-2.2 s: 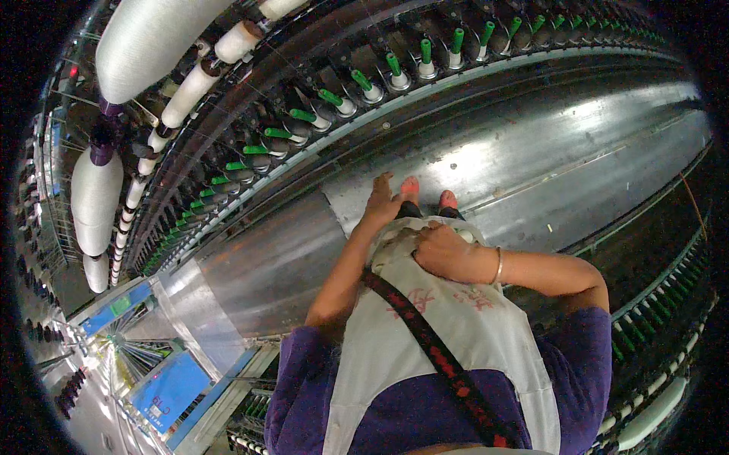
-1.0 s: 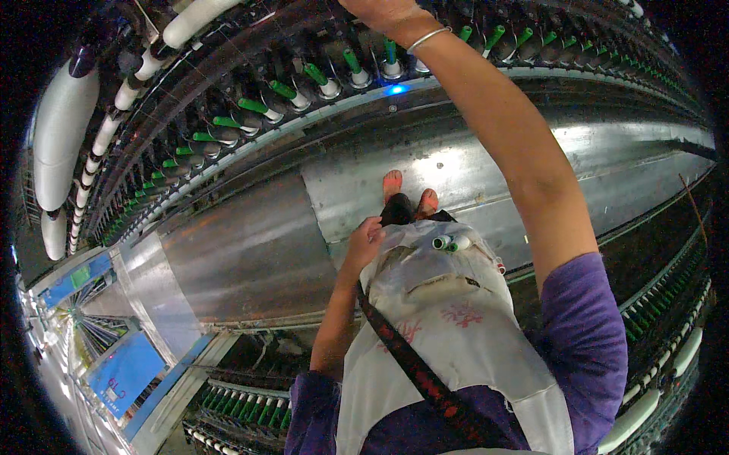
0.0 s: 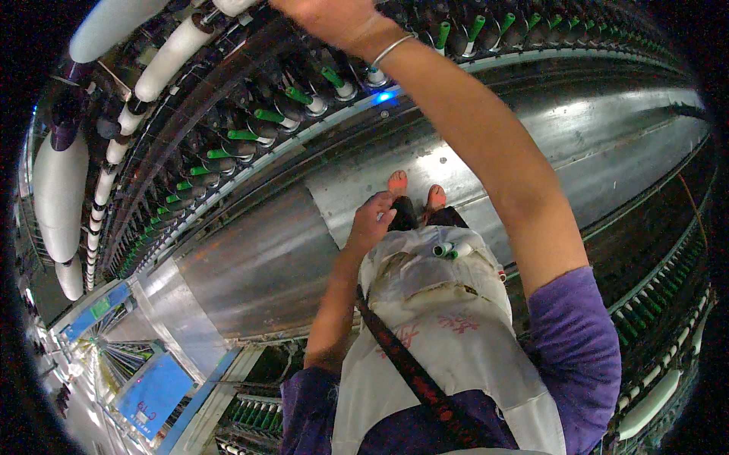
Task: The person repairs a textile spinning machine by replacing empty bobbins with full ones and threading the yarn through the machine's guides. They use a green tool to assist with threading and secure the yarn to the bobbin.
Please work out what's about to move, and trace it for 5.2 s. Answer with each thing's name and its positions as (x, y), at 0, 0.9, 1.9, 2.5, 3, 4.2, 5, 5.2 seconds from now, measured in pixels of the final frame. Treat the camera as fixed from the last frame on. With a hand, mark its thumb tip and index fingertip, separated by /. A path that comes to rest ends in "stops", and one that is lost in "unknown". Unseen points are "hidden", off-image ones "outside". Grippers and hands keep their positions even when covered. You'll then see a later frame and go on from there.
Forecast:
green bobbin with white yarn: (376, 75) (376, 75) (376, 75) (376, 75) (368, 56) (439, 160) (451, 189) (446, 190)
left hand: (392, 212)/(389, 193) (359, 96)/(361, 87) (401, 207)/(405, 197) (413, 224)/(413, 217) (382, 53)/(362, 48) (384, 144)/(362, 128) (399, 167)/(383, 154) (381, 167)/(357, 153)
right hand: outside outside (451, 163)/(443, 160) (451, 257)/(450, 253) (462, 254)/(455, 243) (486, 180)/(476, 173) (487, 206)/(488, 199) (489, 194)/(492, 187)

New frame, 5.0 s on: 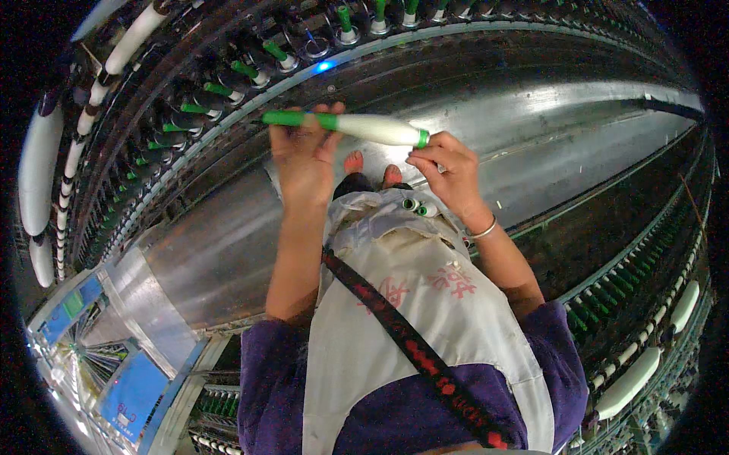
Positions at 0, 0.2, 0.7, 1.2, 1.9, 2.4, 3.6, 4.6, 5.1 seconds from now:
green bobbin with white yarn: (347, 125) (328, 117) (330, 120) (321, 161) (227, 192) (209, 194) (304, 16) (303, 32) (303, 32)
left hand: (313, 119)/(301, 110) (291, 117)/(272, 107) (305, 122)/(282, 113) (270, 130)/(282, 128) (215, 180)/(207, 173) (213, 185)/(206, 179) (319, 25)/(308, 7) unknown
right hand: (415, 161)/(416, 153) (406, 141)/(408, 133) (379, 127)/(377, 121) (358, 162)/(353, 165) (371, 106)/(370, 101) (353, 67)/(336, 41) (368, 31)/(368, 39) (309, 18)/(313, 17) outside

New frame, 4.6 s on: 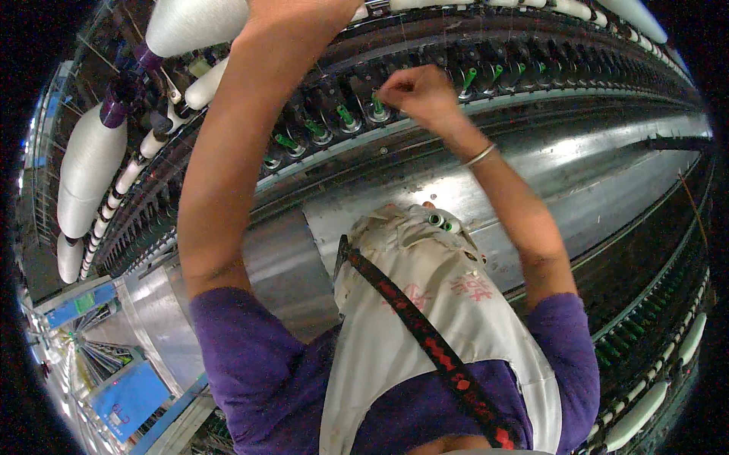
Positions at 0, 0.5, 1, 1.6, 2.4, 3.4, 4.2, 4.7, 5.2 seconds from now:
right hand: (382, 93)/(386, 92) outside/(314, 0) (313, 13)/(319, 10) (484, 316)/(479, 324) (438, 394)/(439, 393) outside unknown

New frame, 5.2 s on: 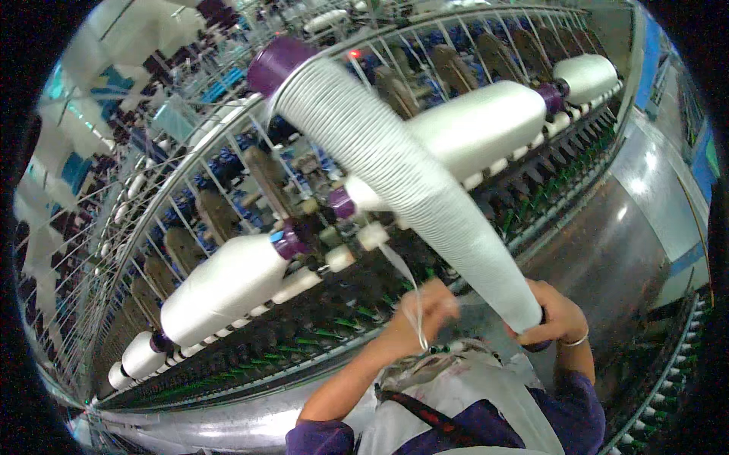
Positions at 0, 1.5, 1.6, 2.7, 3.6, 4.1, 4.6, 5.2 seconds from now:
nearly empty purple roving bobbin: (408, 182) (529, 120) (527, 118) (421, 159) (419, 171) stops
full purple roving bobbin: (467, 131) (467, 131) (467, 131) (438, 260) (191, 13) hidden outside outside
left hand: (452, 310)/(448, 310) (521, 312)/(512, 294) (524, 290)/(512, 266) (473, 312)/(435, 252) (317, 281)/(307, 227) (367, 386)/(378, 361) (320, 292)/(309, 232) unknown
right hand: (518, 347)/(496, 301) (600, 201)/(587, 172) (599, 198)/(588, 169) (508, 145)/(487, 110) (264, 110)/(261, 88) (174, 14)/(182, 5) (175, 9)/outside (175, 15)/(191, 13)

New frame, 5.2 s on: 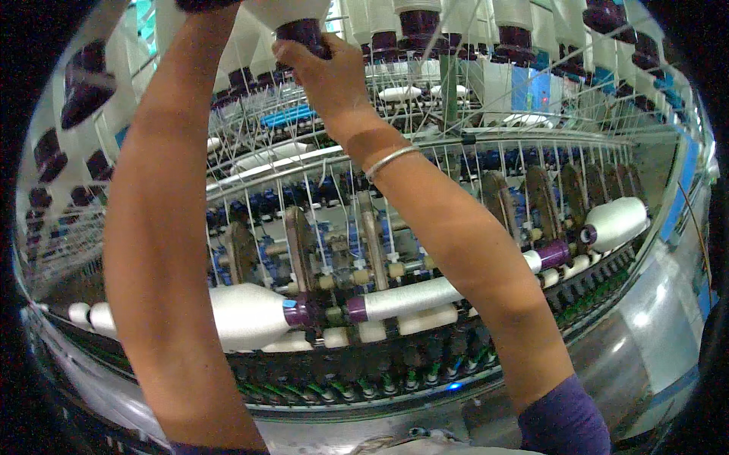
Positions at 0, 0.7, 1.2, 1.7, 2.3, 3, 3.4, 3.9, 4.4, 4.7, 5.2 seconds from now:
full purple roving bobbin: (287, 11) outside outside hidden hidden hidden hidden hidden hidden hidden hidden
white roving strand: hidden hidden hidden (330, 181) (318, 184) (319, 195) (375, 231) (408, 211) (363, 228) (364, 234) (386, 272)
left hand: outside outside (294, 55)/(288, 45) (332, 150)/(328, 144) (335, 144)/(334, 151) (310, 22)/(323, 24) (327, 36)/(317, 46) (362, 236)/(377, 217) (350, 220)/(350, 216) (356, 224)/(353, 225) (347, 239)/(348, 238)
right hand: (274, 50)/(288, 54) (257, 37)/(249, 55) (318, 44)/(275, 43) (257, 40)/(262, 55) (319, 208)/(336, 176) (325, 206)/(326, 204) (371, 226)/(358, 222) (402, 192)/(386, 193) (373, 232)/(369, 220) (363, 235)/(372, 229) (400, 265)/(405, 258)

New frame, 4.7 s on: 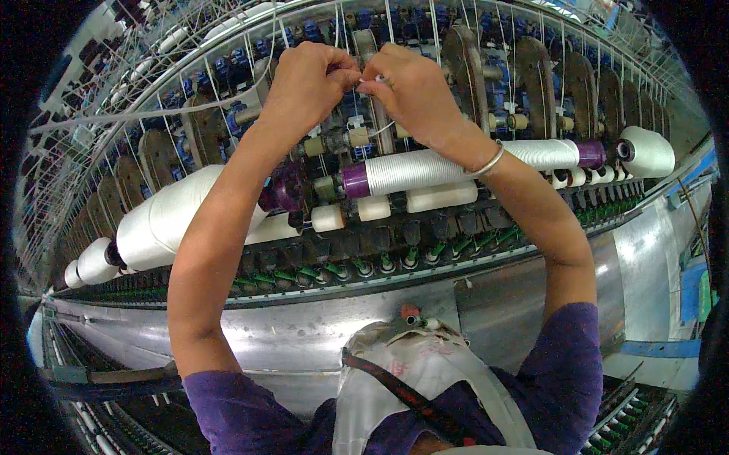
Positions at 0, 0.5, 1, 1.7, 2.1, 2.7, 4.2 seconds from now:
nearly empty purple roving bobbin: (456, 166) (456, 166) (456, 166) (456, 166) (456, 166) (456, 166) (497, 139)
white roving strand: (362, 82) (390, 132) (389, 132) (338, 133) (337, 134) (411, 329) hidden
left hand: (351, 71)/(347, 72) (338, 93)/(340, 91) (341, 110)/(348, 104) (335, 116)/(347, 108) (336, 112)/(348, 100) (401, 324)/(413, 315) (489, 156)/(488, 118)
right hand: (362, 83)/(375, 76) (413, 124)/(418, 117) (424, 127)/(431, 121) (390, 342)/(391, 330) (406, 343)/(408, 335) (410, 339)/(405, 333) (518, 294)/(511, 282)

